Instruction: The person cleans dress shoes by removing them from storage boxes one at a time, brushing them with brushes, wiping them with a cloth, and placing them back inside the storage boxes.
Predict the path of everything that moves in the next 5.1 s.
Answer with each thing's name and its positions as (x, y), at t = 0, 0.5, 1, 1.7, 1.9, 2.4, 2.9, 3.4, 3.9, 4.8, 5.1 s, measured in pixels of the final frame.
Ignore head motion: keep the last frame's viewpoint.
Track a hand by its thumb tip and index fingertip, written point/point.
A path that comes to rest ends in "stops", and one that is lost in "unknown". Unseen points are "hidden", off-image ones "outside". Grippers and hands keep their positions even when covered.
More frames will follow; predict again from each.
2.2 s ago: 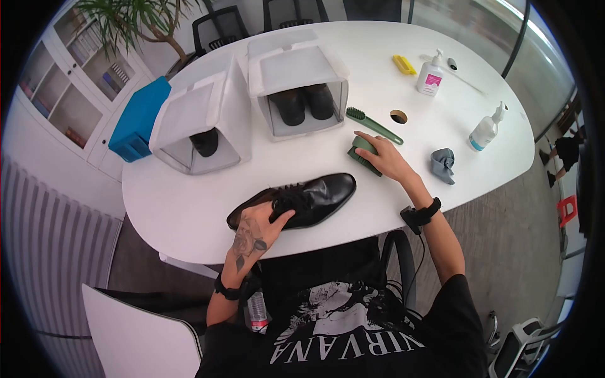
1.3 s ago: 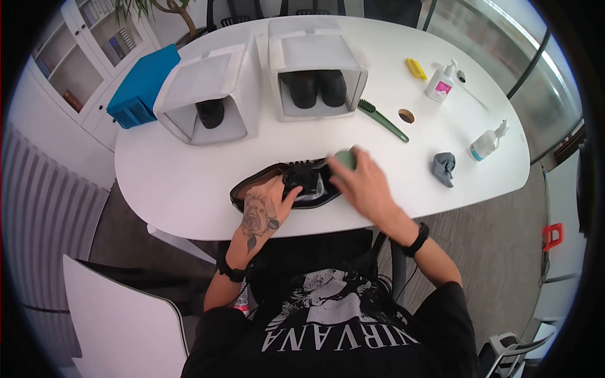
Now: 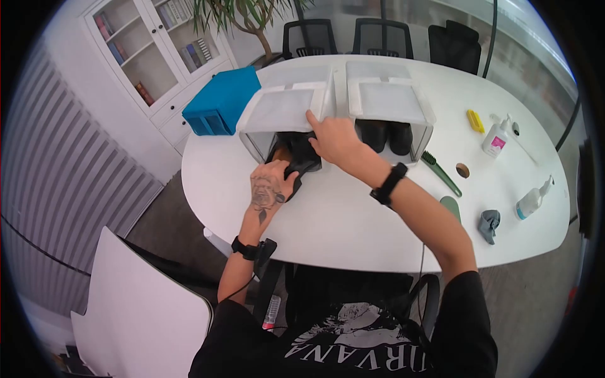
black leather dress shoe: (298, 156) (310, 141) stops
black leather dress shoe: (287, 142) (287, 142) (286, 136) (279, 176) (301, 215) (384, 213) (381, 212) (378, 211) (383, 207) (356, 209) (367, 196)
green oval shoe brush: (451, 210) (451, 210) (451, 210) (451, 210) (451, 210) (447, 211) (424, 188) (412, 199) (430, 200) (378, 179) (342, 207)
left hand: (295, 174)/(286, 166) (319, 140)/(316, 132) (301, 137)/(295, 122) (273, 186)/(268, 174) (276, 242)/(274, 219) (347, 235)/(349, 223) (385, 232)/(373, 225) (385, 230)/(374, 221) (357, 227)/(348, 225) (331, 213)/(325, 223) (329, 214)/(329, 222)
right hand: (317, 139)/(314, 116) (317, 129)/(312, 112) (306, 130)/(312, 111) (311, 132)/(319, 116) (372, 167)/(380, 140) (440, 216)/(452, 194) (418, 199)/(425, 173) (413, 204)/(417, 180) (427, 203)/(437, 177) (369, 199)/(367, 169) (344, 223)/(335, 198)

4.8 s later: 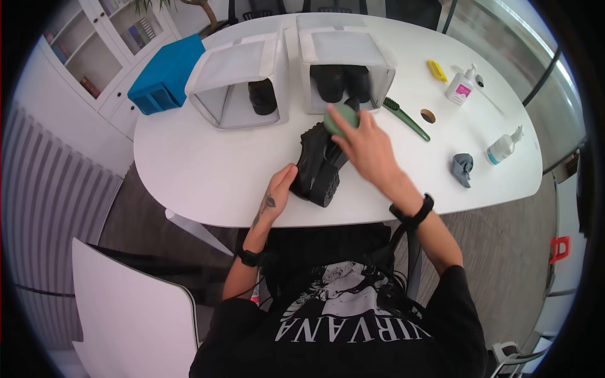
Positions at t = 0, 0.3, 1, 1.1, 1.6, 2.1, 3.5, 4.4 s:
black leather dress shoe: (321, 161) (330, 145) (318, 136) (318, 138) (323, 139) (328, 135) (322, 139) (322, 137)
green oval shoe brush: (342, 123) (306, 157) (344, 108) (344, 105) (348, 99) (376, 101) (370, 108) (348, 113)
left hand: (295, 166)/(290, 179) (293, 168)/(294, 177) (294, 117)/(297, 128) (293, 122)/(298, 130) (283, 125)/(296, 127) (290, 125)/(296, 123) (282, 116)/(304, 123) (292, 122)/(306, 124)
right hand: (336, 145)/(329, 112) (312, 174)/(297, 147) (341, 120)/(335, 91) (339, 116)/(333, 89) (341, 112)/(338, 86) (369, 101)/(371, 80) (364, 108)/(366, 87) (343, 123)/(339, 95)

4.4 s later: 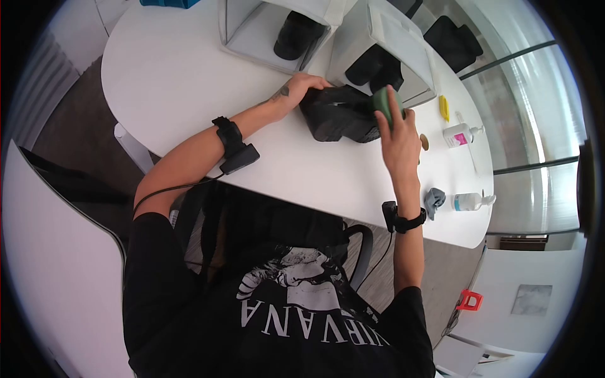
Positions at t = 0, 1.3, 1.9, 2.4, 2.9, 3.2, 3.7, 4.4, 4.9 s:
black leather dress shoe: (342, 113) (363, 127) (361, 122) (348, 126) (340, 126) (343, 127) (342, 117) (348, 125) (367, 146)
green oval shoe brush: (386, 108) (362, 174) (419, 156) (379, 146) (365, 137) (377, 169) (353, 154) (376, 163) (416, 195)
left hand: (320, 82)/(330, 92) (346, 127)/(347, 117) (371, 111)/(343, 102) (359, 112)/(353, 103) (326, 117)/(316, 104) (316, 114)/(311, 101) (320, 112)/(315, 95) (371, 110)/(351, 99) (373, 122)/(364, 115)
right hand: (377, 114)/(389, 88) (360, 185)/(372, 145) (420, 160)/(436, 139) (374, 160)/(382, 128) (360, 155)/(362, 122) (368, 181)/(372, 147) (351, 171)/(343, 142) (366, 179)/(375, 144) (404, 205)/(429, 175)

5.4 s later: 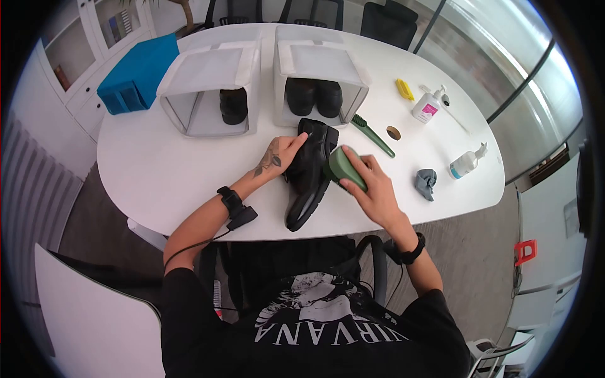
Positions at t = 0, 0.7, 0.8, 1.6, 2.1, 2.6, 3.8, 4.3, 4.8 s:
black leather dress shoe: (309, 173) (305, 184) (306, 185) (309, 181) (307, 179) (306, 181) (300, 182) (306, 176) (310, 182)
green oval shoe brush: (346, 169) (309, 166) (305, 179) (304, 178) (322, 139) (322, 161) (305, 174) (311, 204) (332, 200)
left hand: (305, 135)/(289, 151) (293, 147)/(295, 138) (293, 146)/(298, 142) (299, 151)/(301, 150) (290, 148)/(295, 143) (291, 149)/(297, 143) (294, 145)/(296, 141) (307, 149)/(299, 157) (310, 152)/(300, 158)
right hand: (343, 182)/(346, 145) (311, 187)/(297, 156) (308, 197)/(291, 167) (310, 195)/(294, 164) (320, 135)/(330, 109) (316, 166)/(326, 136) (299, 184)/(297, 149) (314, 216)/(295, 189) (327, 211)/(324, 178)

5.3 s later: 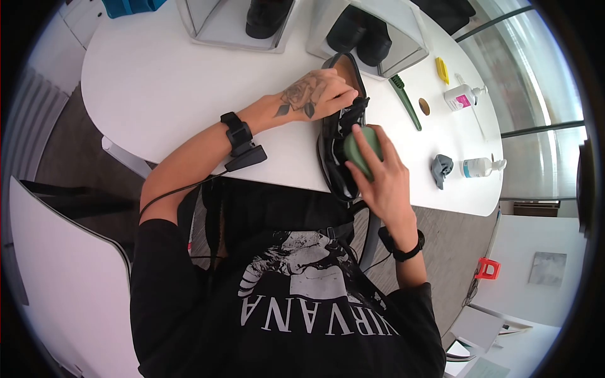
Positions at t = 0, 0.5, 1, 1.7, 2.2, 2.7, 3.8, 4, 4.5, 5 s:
green oval shoe brush: (363, 151) (374, 156) (372, 155) (394, 146) (407, 145) (385, 179) (382, 174) (373, 140) (383, 157) (368, 80)
left hand: (354, 93)/(335, 96) (352, 92)/(335, 96) (353, 95)/(336, 98) (355, 97)/(340, 100) (356, 99)/(339, 102) (354, 103)/(342, 103) (303, 124)/(317, 108) (321, 120)/(336, 108) (363, 110)/(347, 96) (357, 111)/(347, 96)
right hand: (354, 167)/(356, 130) (364, 163)/(372, 129) (364, 162)/(374, 129) (382, 154)/(390, 124) (397, 151)/(404, 127) (373, 187)/(376, 154) (371, 179)/(378, 149) (363, 151)/(369, 119) (373, 161)/(383, 132) (366, 70)/(372, 54)

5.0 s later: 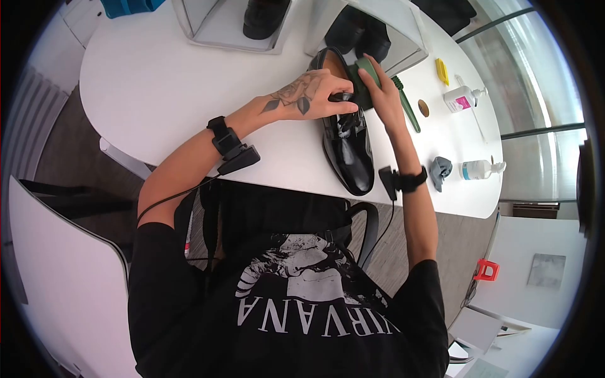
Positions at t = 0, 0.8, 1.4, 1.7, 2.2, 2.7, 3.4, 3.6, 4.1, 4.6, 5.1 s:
black leather dress shoe: (343, 123) (330, 132) (339, 133) (338, 134) (332, 137) (338, 131) stops
green oval shoe brush: (366, 81) (369, 155) (378, 100) (359, 63) (361, 87) (341, 53) (355, 57) (359, 57) (365, 68) (376, 86) (371, 73)
left hand: (354, 112)/(344, 97) (349, 116)/(327, 99) (328, 97)/(331, 94) (330, 99)/(331, 96) (326, 102)/(320, 103) (322, 105)/(326, 101) (341, 93)/(314, 104) stops
right hand: (364, 71)/(370, 54) (370, 151)/(382, 123) (371, 96)/(382, 72) (353, 63)/(359, 44) (352, 92)/(358, 63) (336, 58)/(339, 39) (352, 61)/(355, 43) (356, 64)/(361, 43) (360, 69)/(368, 48) (369, 87)/(378, 62) (368, 71)/(376, 52)

